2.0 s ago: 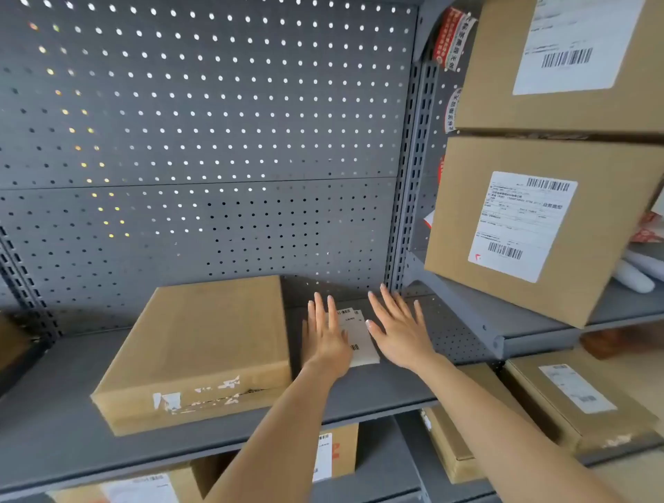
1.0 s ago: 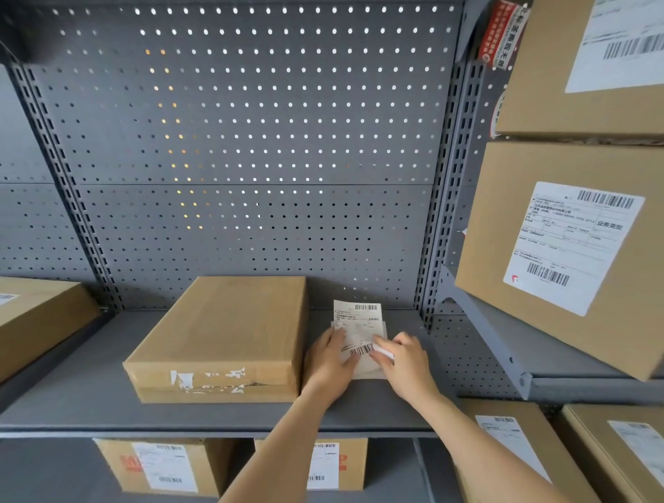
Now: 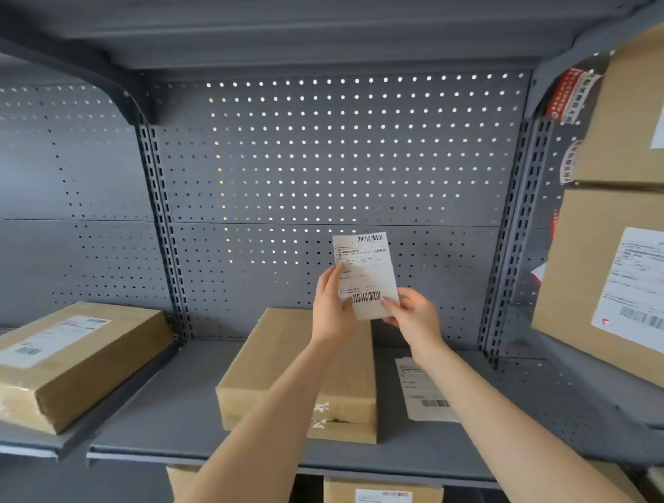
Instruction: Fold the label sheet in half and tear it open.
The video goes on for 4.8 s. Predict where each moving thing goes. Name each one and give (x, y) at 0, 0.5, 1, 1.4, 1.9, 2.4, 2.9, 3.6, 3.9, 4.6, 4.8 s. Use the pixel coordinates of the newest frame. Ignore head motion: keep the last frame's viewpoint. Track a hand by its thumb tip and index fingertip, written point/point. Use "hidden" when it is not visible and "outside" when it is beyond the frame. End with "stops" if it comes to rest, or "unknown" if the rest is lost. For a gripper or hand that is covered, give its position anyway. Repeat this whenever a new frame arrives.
white printed shipping label: (365, 275) (299, 277) (288, 288) (288, 290) (290, 289) (290, 294) (286, 281) (289, 286) (290, 286) (301, 302) (304, 307)
translucent white label backing paper: hidden hidden hidden hidden hidden hidden hidden hidden hidden (312, 304) (326, 299)
left hand: (344, 300)/(341, 265) (280, 295)/(279, 263) (270, 308)/(269, 279) (271, 310)/(269, 282) (274, 309)/(271, 282) (285, 311)/(286, 293) (292, 310)/(297, 304) (300, 305)/(302, 305) (293, 304)/(297, 309) (292, 305)/(294, 311) (288, 306)/(292, 312)
right hand: (385, 300)/(385, 293) (318, 302)/(316, 300) (321, 316)/(318, 316) (321, 329)/(319, 328) (322, 331)/(319, 328) (319, 322)/(316, 320) (298, 310)/(296, 313) (303, 310)/(299, 313) (314, 308)/(308, 311) (324, 306)/(324, 310) (336, 306)/(337, 310)

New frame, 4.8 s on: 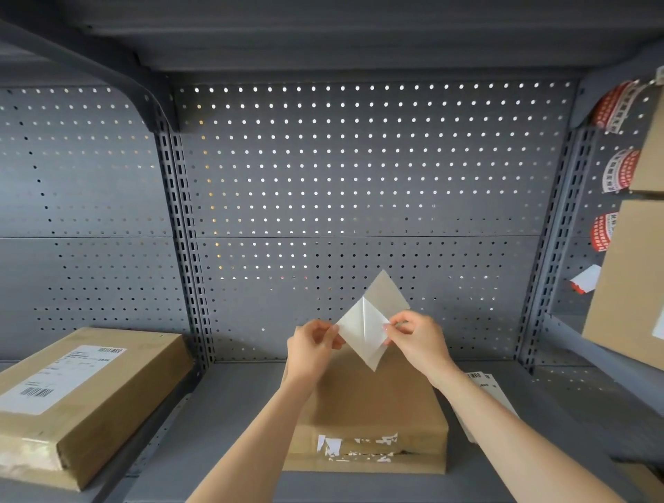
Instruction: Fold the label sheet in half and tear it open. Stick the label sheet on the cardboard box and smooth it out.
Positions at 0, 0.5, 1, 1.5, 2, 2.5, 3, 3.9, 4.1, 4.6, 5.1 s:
white printed shipping label: (355, 328) (347, 329) (331, 338) (305, 328) (336, 312) (379, 323) (367, 314) (348, 316) (350, 314) (353, 317) (355, 330)
translucent white label backing paper: (382, 319) (391, 328) (401, 338) (399, 329) (446, 328) (459, 395) (447, 426) stops
left hand: (333, 327)/(339, 333) (313, 328)/(319, 334) (286, 332)/(291, 339) (250, 336)/(256, 341) (281, 322)/(288, 328) (323, 325)/(329, 333) (316, 325)/(321, 329) (353, 337)/(332, 322) (342, 330)/(323, 319) (326, 327)/(332, 320) (332, 347)/(332, 330)
right hand: (386, 325)/(387, 329) (413, 327)/(411, 331) (436, 329)/(433, 332) (445, 330)/(439, 331) (471, 327)/(462, 326) (467, 373)/(461, 370) (444, 328)/(440, 332) (365, 332)/(349, 316) (372, 325)/(362, 307) (380, 334)/(373, 321) (378, 351)/(376, 336)

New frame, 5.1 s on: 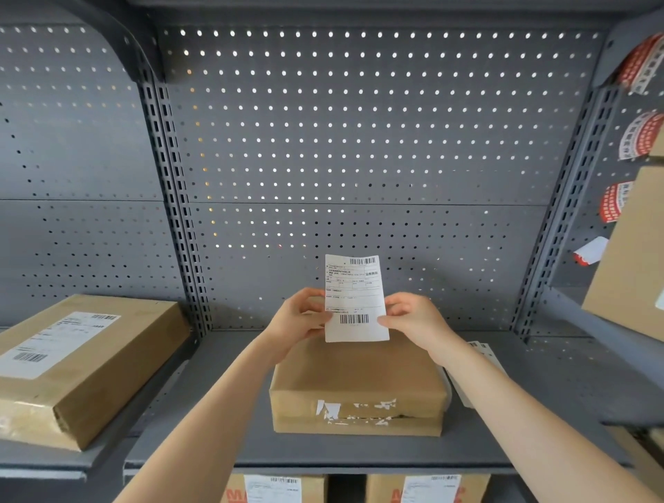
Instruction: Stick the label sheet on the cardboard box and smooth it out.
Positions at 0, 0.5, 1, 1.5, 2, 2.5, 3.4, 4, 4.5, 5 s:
white printed shipping label: (355, 299) (358, 312) (359, 321) stops
left hand: (331, 315)/(331, 298) (339, 347)/(335, 310) (338, 358)/(334, 319) (338, 361)/(331, 321) (340, 358)/(333, 316) (346, 353)/(332, 316) (344, 342)/(335, 311) (346, 354)/(333, 313) stops
right hand: (378, 320)/(376, 305) (379, 345)/(382, 321) (380, 357)/(384, 332) (378, 359)/(383, 336) (377, 353)/(381, 317) (374, 343)/(380, 320) (378, 333)/(383, 322) (366, 360)/(380, 322) stops

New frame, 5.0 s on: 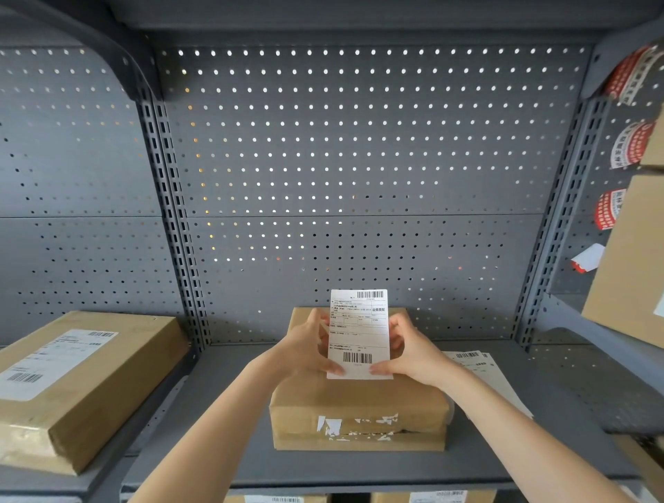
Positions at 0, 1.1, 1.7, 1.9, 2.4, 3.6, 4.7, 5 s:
white printed shipping label: (359, 334) (358, 340) (358, 342) (358, 342) (357, 342) (358, 346) (358, 350) (358, 354)
left hand: (344, 371)/(334, 325) (343, 357)/(333, 327) (343, 352)/(336, 314) (342, 352)/(335, 313) (342, 339)/(332, 312) (338, 326)/(330, 319) (317, 312)/(323, 304) (347, 329)/(351, 312)
right hand: (365, 372)/(381, 333) (368, 351)/(378, 326) (364, 348)/(373, 319) (363, 345)/(373, 313) (362, 341)/(373, 316) (364, 328)/(373, 317) (384, 314)/(374, 309) (354, 331)/(352, 310)

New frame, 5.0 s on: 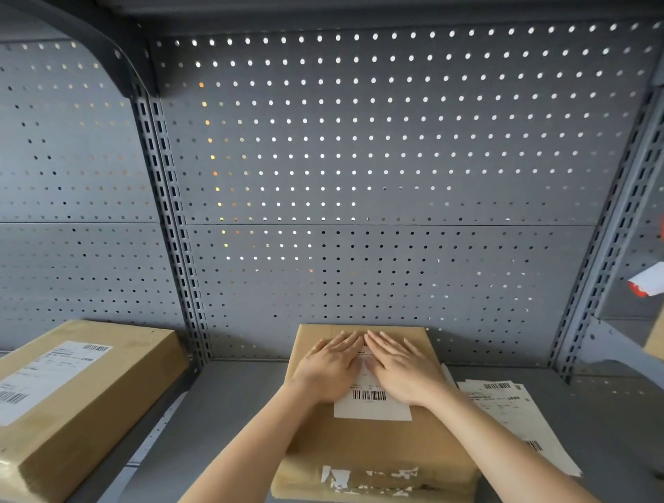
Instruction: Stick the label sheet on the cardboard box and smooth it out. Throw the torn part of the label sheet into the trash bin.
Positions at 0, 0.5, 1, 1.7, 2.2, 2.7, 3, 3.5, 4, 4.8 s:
translucent white label backing paper: (448, 375) (448, 375) (448, 375) (448, 375) (448, 375) (448, 375) (448, 375) (458, 415) (450, 334) outside
left hand: (359, 354)/(363, 332) (325, 358)/(328, 336) (321, 358)/(322, 338) (317, 358)/(312, 336) (317, 358)/(313, 336) (324, 359)/(326, 346) (387, 359)/(396, 346) (395, 362)/(403, 357) (383, 348)/(383, 343) outside
right hand: (366, 356)/(365, 331) (385, 352)/(385, 331) (377, 381)/(377, 347) (353, 430)/(329, 402) (353, 353)/(347, 332) (433, 358)/(429, 347) (467, 386)/(492, 417) (459, 416)/(471, 418) (468, 358)/(473, 364) outside

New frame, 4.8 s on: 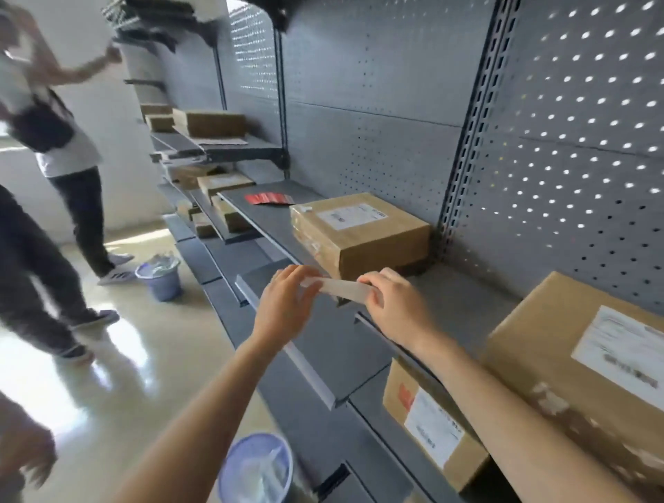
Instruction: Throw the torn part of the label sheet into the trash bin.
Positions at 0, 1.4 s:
translucent white label backing paper: (340, 289) (255, 476)
left hand: (317, 283)/(317, 276) (240, 477)/(240, 467)
right hand: (371, 289)/(358, 282) (280, 454)/(278, 454)

